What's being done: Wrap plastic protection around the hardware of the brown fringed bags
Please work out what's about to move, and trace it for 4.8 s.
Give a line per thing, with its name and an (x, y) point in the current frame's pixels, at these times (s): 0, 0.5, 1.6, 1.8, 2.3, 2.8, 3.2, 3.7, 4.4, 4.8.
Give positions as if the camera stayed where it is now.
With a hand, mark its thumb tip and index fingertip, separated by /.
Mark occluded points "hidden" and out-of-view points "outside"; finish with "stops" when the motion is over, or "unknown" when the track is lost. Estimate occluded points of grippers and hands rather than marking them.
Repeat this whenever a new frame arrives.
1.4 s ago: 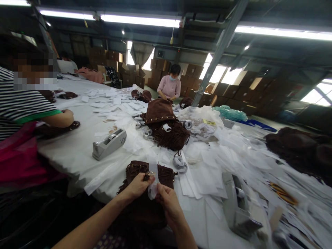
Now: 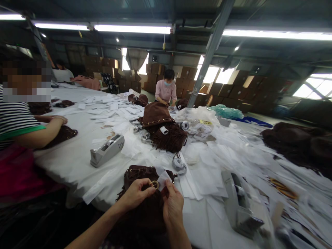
brown bag strap with gold clasp: (154, 185) (155, 182) (149, 156) (146, 156) (142, 143) (140, 139) (136, 141) (138, 138) (132, 143) (126, 145)
translucent plastic sleeve: (163, 180) (162, 178) (159, 147) (157, 146) (157, 133) (149, 131) (144, 134) (145, 134) (140, 138) (134, 144)
left hand: (156, 188)/(152, 192) (153, 188)/(156, 180) (137, 170)/(140, 158) (132, 170)/(133, 172) (132, 153)/(135, 147) (138, 143)/(140, 136) (137, 144)/(137, 138) (135, 144)/(133, 132) (128, 151)/(128, 143) (120, 149)/(126, 145)
right hand: (167, 178)/(166, 181) (165, 177)/(163, 179) (156, 147)/(158, 148) (155, 146)/(158, 147) (155, 133)/(159, 133) (148, 132)/(149, 133) (142, 134)/(144, 136) (136, 139)/(137, 141) (126, 144)/(129, 146) (118, 147)/(121, 150)

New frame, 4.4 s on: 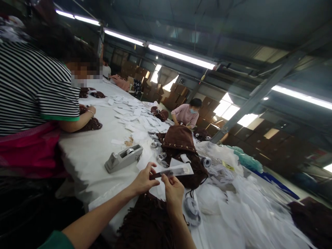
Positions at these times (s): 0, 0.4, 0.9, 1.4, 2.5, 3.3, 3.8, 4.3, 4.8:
brown bag strap with gold clasp: (166, 174) (159, 174) (161, 179) (155, 179) (154, 179) (153, 181) (153, 184) (156, 186) (173, 186)
translucent plastic sleeve: (176, 171) (169, 177) (172, 174) (156, 185) (156, 177) (156, 178) (157, 180) (159, 183) (177, 184)
left hand: (159, 180)/(160, 170) (151, 174)/(156, 171) (154, 182)/(154, 186) (157, 173)/(156, 181) (150, 181)/(149, 188) (150, 191)/(153, 191) (148, 193)/(151, 191) (151, 188)/(154, 192) (155, 193)/(156, 200)
right hand: (162, 173)/(162, 175) (155, 175)/(153, 177) (178, 170)/(177, 176) (160, 174)/(159, 179) (153, 179)/(151, 185) (152, 183)/(151, 189) (153, 189)/(151, 192) (166, 182)/(159, 185) (188, 174)/(189, 176)

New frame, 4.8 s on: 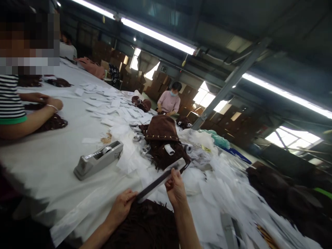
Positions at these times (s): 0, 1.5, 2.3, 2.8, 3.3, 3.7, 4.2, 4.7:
brown bag strap with gold clasp: (156, 184) (176, 191) (164, 190) (156, 191) (158, 198) (158, 197) (160, 201) (154, 205)
translucent plastic sleeve: (161, 180) (181, 189) (165, 190) (156, 191) (158, 198) (158, 198) (160, 201) (154, 205)
left hand: (137, 195)/(139, 201) (177, 190)/(167, 200) (160, 190)/(151, 197) (157, 185)/(150, 193) (158, 195)/(160, 194) (158, 195)/(158, 198) (162, 196)/(158, 204) (161, 189)/(160, 208)
right hand: (171, 169)/(172, 170) (182, 200)/(179, 187) (164, 190)/(167, 183) (156, 192)/(156, 193) unknown

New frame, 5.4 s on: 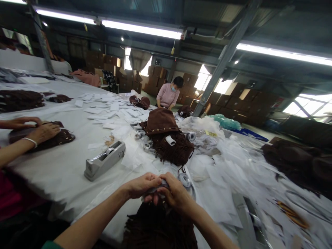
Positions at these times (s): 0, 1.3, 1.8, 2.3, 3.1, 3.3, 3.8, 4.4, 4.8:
brown bag strap with gold clasp: (162, 186) (169, 194) hidden hidden (169, 195) (170, 194) (168, 191) (171, 196) (171, 195)
translucent plastic sleeve: (162, 186) (169, 194) hidden hidden (169, 195) (170, 194) (168, 191) (171, 196) (171, 195)
tan tie strip: hidden hidden hidden outside (179, 190) (178, 190) (183, 196) (175, 202) (174, 201)
right hand: (160, 187)/(158, 181) (174, 188)/(169, 187) (319, 240)/(306, 237) outside (173, 199)/(170, 196) (172, 198)/(170, 199) (181, 199)/(175, 203) (177, 203)/(173, 213) (175, 201)/(171, 212)

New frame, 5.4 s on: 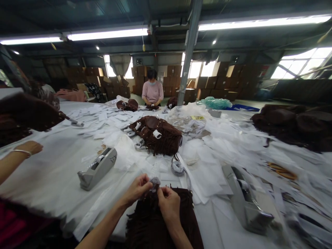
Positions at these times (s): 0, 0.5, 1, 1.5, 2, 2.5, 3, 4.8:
brown bag strap with gold clasp: (155, 183) (157, 189) (153, 187) (154, 189) (150, 192) (151, 186) (148, 186) (151, 179)
translucent plastic sleeve: (155, 183) (157, 189) (153, 187) (154, 189) (150, 192) (151, 186) (148, 186) (151, 179)
tan tie strip: (157, 188) (159, 194) (163, 213) (160, 197) hidden hidden hidden hidden
left hand: (153, 183)/(148, 184) (155, 192)/(152, 186) (152, 187)/(150, 185) (151, 194)/(152, 187) (147, 196)/(145, 195) (148, 189)/(149, 188) (150, 191)/(147, 188) unknown
right hand: (158, 187)/(157, 193) (156, 190)/(154, 184) (156, 193)/(155, 195) (156, 192)/(161, 183) (154, 194)/(151, 185) (153, 189)/(152, 179) (148, 188)/(151, 178) (149, 189)/(152, 180)

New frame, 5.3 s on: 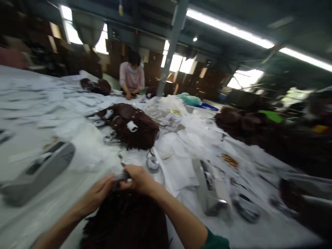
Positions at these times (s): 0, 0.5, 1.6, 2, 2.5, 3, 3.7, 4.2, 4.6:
brown bag strap with gold clasp: (120, 180) (112, 183) (109, 184) (109, 182) (114, 185) (118, 186) (121, 185) (117, 186) (115, 187)
translucent plastic sleeve: (120, 180) (112, 183) (109, 184) (109, 182) (114, 185) (118, 186) (121, 185) (117, 186) (115, 187)
tan tie strip: (122, 162) (117, 165) (128, 180) (116, 190) (116, 188) (121, 191) (122, 211) (121, 213) (116, 215)
left hand: (118, 177)/(120, 183) (107, 179)/(115, 181) (107, 182)/(113, 181) (107, 181)/(110, 183) (110, 185)/(113, 187) (116, 187)/(116, 191) (120, 196)/(120, 186) (114, 192)/(119, 190) (113, 192)/(118, 189)
right hand: (118, 184)/(122, 179) (114, 181)/(116, 179) (133, 181)/(132, 185) (123, 184)/(123, 192) (120, 185)/(119, 193) (121, 191)/(120, 190) (124, 186)/(121, 179) (117, 187)/(116, 179) (120, 175)/(118, 178)

